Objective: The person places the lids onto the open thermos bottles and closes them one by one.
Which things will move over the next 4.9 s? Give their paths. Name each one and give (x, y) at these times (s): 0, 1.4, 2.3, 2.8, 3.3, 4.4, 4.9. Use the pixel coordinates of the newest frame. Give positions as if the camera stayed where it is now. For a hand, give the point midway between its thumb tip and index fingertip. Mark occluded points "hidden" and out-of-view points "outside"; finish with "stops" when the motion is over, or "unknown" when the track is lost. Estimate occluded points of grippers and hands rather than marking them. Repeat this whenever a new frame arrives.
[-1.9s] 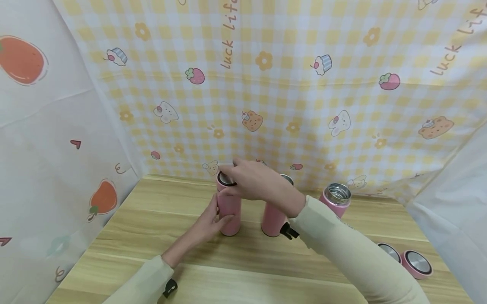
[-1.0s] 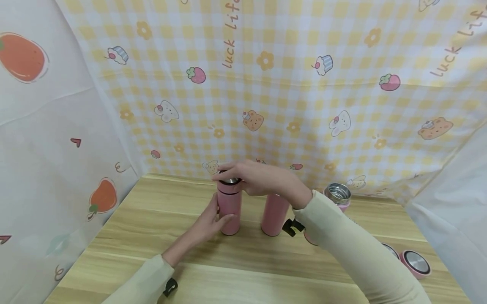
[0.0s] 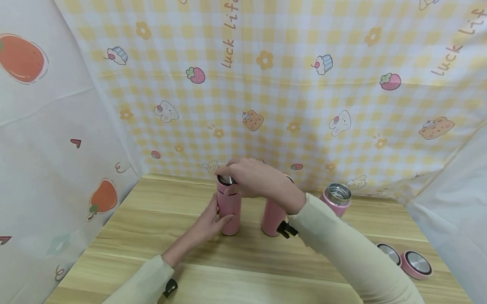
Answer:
right hand: (220, 190) (218, 186) (226, 182) (226, 180) (221, 183) (219, 187) (219, 188)

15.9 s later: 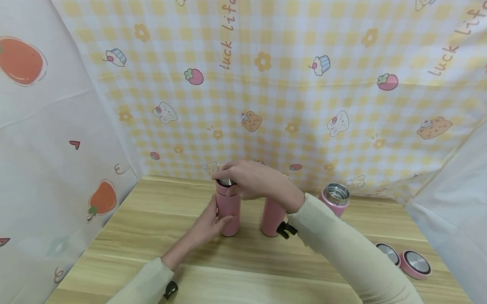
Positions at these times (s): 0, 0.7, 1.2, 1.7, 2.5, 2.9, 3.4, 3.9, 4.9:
left hand: (227, 203) (227, 204) (224, 205) (209, 218) (224, 257) (245, 233) (261, 221) (271, 207) (279, 202)
right hand: (217, 186) (219, 183) (223, 183) (277, 173) (341, 189) (360, 202) (362, 223) (365, 250) (375, 259)

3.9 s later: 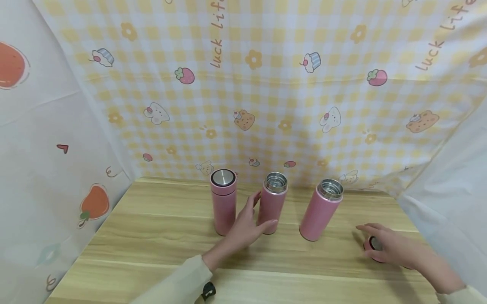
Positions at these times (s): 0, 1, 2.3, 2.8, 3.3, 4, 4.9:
pink thermos lid with steel top: (374, 247) (375, 246) (352, 250) (344, 257) (338, 264) (324, 267) (300, 232)
right hand: (359, 244) (369, 252) (344, 254) (338, 261) (332, 266) (322, 269) (302, 235)

